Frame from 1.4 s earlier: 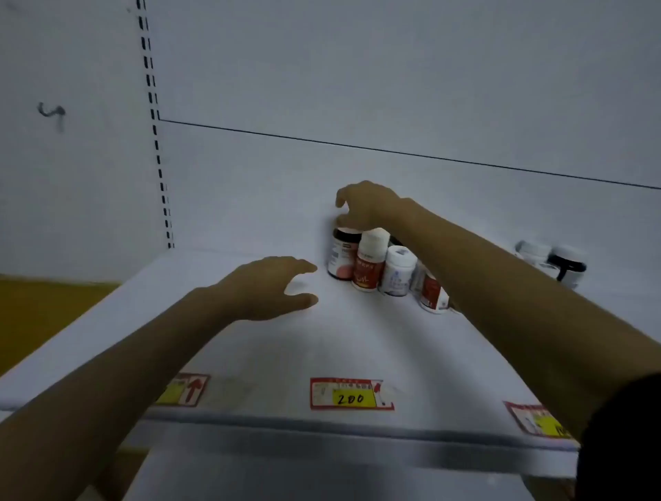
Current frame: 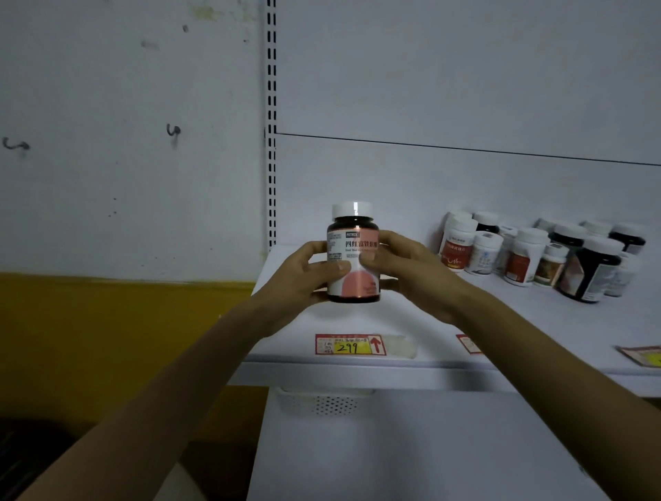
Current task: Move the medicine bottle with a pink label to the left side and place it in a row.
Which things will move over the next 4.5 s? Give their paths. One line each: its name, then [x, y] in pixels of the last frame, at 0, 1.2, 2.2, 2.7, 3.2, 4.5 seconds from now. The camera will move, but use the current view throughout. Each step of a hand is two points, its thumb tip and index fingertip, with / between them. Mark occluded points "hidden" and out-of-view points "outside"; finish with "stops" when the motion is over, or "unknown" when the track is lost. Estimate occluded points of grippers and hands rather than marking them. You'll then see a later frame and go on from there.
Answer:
dark bottle with pink label: [353, 254] [336, 289] stops
white bottle with red label: [525, 257] [525, 257] [534, 269] [569, 277] [506, 264] [466, 291]
left hand: [346, 266]/[343, 247] [485, 264]/[467, 191] [545, 302]/[519, 261] [609, 277]/[563, 269] [535, 279]/[498, 248] [497, 310]/[458, 277]
right hand: [361, 260]/[353, 238] [443, 266]/[444, 235] [534, 257]/[522, 231] [604, 259]/[574, 228] [523, 277]/[512, 259] [456, 231]/[452, 214]

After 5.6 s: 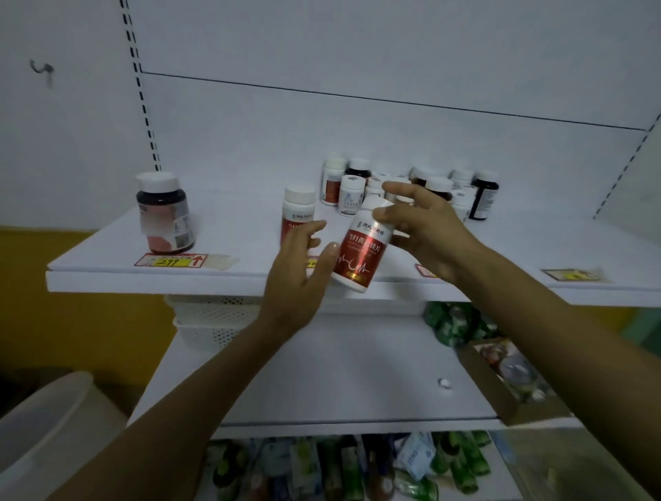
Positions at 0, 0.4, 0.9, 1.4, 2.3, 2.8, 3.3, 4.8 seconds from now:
white bottle with red label: [364, 247] [346, 262] [357, 243] [333, 222] [330, 221] stops
dark bottle with pink label: [439, 194] [439, 194] [439, 194] [439, 194] [439, 194] [439, 194] [439, 194] [476, 181]
left hand: [339, 243]/[326, 221] [359, 290]/[333, 252] [320, 262]/[293, 229] [314, 245]/[275, 216] [311, 243]/[281, 217] [374, 255]/[364, 217] [445, 232]/[424, 207] [510, 206]/[476, 171]
right hand: [374, 215]/[378, 187] [364, 235]/[374, 220] [342, 250]/[356, 230] [322, 235]/[334, 214] [317, 244]/[332, 215] [384, 241]/[395, 219] [459, 216]/[462, 202] [490, 188]/[477, 168]

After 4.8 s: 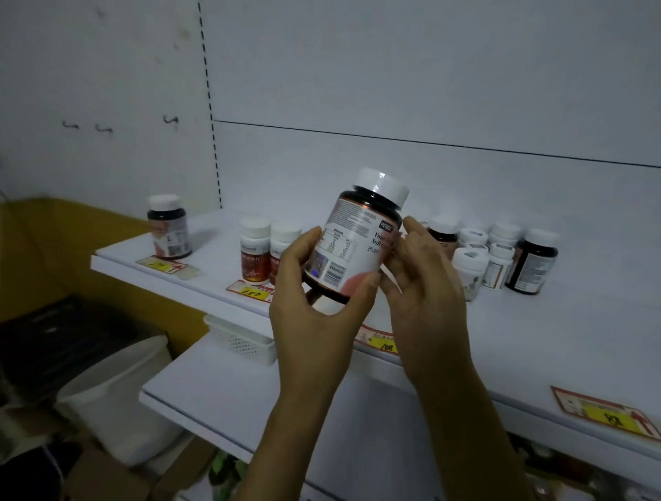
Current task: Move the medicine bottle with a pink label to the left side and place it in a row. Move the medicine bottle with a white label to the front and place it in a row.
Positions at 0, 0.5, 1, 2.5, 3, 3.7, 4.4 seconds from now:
dark bottle with pink label: [168, 227] [168, 227] hidden [183, 229] [178, 226] [160, 227] [165, 227]
dark bottle with pink label: [354, 238] [116, 201] [116, 166] [216, 240] [214, 237] [201, 235] [198, 235]
left hand: [377, 275]/[326, 226] [92, 246]/[26, 195] [82, 211]/[31, 150] [177, 251]/[178, 211] [169, 249]/[169, 203] [149, 239]/[142, 203] [319, 350]/[328, 287]
right hand: [398, 250]/[400, 223] [29, 202]/[111, 179] [59, 149]/[108, 143] [180, 252]/[212, 229] [178, 250]/[214, 228] [166, 235]/[215, 215] [330, 306]/[381, 286]

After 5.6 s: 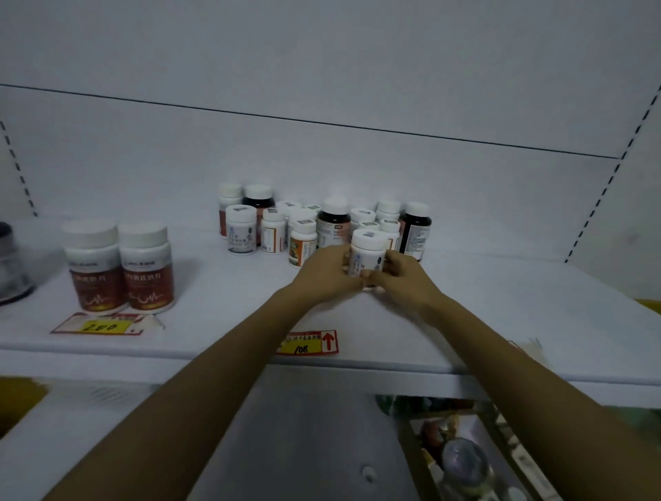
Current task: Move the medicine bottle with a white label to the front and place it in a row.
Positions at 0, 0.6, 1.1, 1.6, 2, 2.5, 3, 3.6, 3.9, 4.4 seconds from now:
white bottle with white label: [367, 257] [347, 268] [306, 286] [288, 290] stops
small bottle with green and orange label: [303, 242] [303, 242] [303, 242] [303, 242] [303, 242] [303, 242] [303, 242] [303, 242] [303, 241] [310, 204]
left hand: [373, 279]/[366, 253] [349, 296]/[321, 262] [305, 322]/[284, 288] [290, 319]/[267, 285] [287, 322]/[271, 286] [284, 313]/[263, 275] [247, 259]/[248, 261] [276, 239]/[281, 232] [292, 253]/[297, 240] [306, 211]/[298, 202]
right hand: [361, 275]/[363, 256] [354, 287]/[357, 268] [307, 317]/[315, 278] [286, 320]/[295, 276] [288, 322]/[294, 279] [289, 316]/[297, 273] [315, 269]/[320, 261] [308, 254]/[317, 244] [302, 259]/[309, 247] [308, 215]/[320, 201]

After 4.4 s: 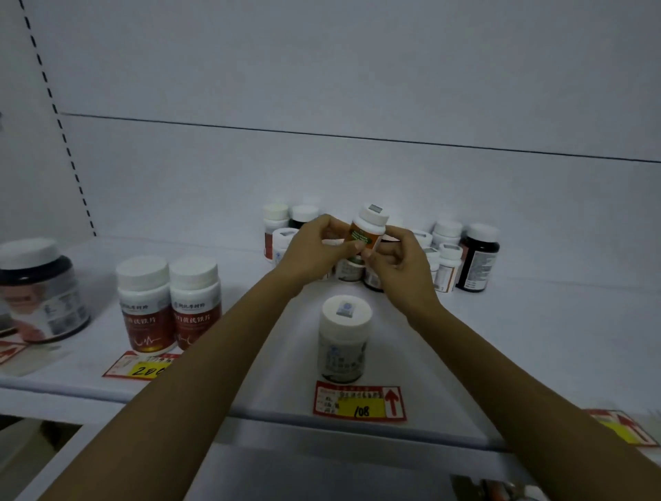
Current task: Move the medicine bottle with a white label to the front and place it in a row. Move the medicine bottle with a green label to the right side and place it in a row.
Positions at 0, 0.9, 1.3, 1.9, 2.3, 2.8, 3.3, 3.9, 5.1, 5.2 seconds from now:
small bottle with green and orange label: [365, 232] [618, 305] [640, 341] [577, 371] [576, 369] [572, 369] [578, 371] [579, 371] hidden hidden
dark bottle with pink label: [376, 275] [376, 275] [376, 275] [376, 275] [376, 275] [376, 275] [376, 275] [376, 275] [384, 259] [383, 259]
left hand: [362, 241]/[351, 230] [628, 344]/[574, 286] [647, 378]/[591, 312] [579, 404]/[540, 343] [564, 399]/[540, 347] [566, 398]/[541, 349] [583, 425]/[546, 350] [552, 389]/[534, 334] [373, 242]/[365, 217] [370, 242]/[362, 219]
right hand: [364, 246]/[376, 228] [620, 322]/[606, 288] [640, 353]/[611, 320] [578, 401]/[568, 351] [573, 395]/[564, 347] [573, 393]/[562, 347] [580, 396]/[570, 351] [585, 382]/[575, 332] [375, 234]/[392, 218] [373, 234]/[391, 218]

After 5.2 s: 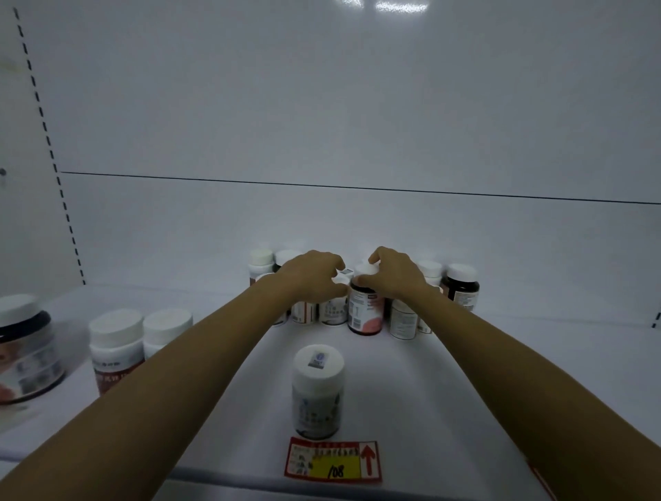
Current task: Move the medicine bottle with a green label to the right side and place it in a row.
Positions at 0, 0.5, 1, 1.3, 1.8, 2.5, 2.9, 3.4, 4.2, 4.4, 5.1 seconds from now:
dark bottle with pink label: [365, 302] [389, 277] [427, 302] [435, 332] [444, 435] outside outside outside [55, 279] [56, 295] [32, 304]
left hand: [348, 287]/[342, 263] [402, 285]/[383, 250] [451, 309]/[420, 295] [463, 345]/[431, 325] [481, 462]/[455, 431] outside outside outside [32, 285]/[55, 273] [27, 296]/[48, 296] [9, 296]/[49, 299]
right hand: [353, 278]/[371, 261] [387, 237]/[410, 228] [466, 299]/[452, 278] [475, 350]/[465, 308] [484, 485]/[480, 403] outside outside outside [25, 255]/[30, 242] [23, 283]/[40, 268] [3, 277]/[29, 269]

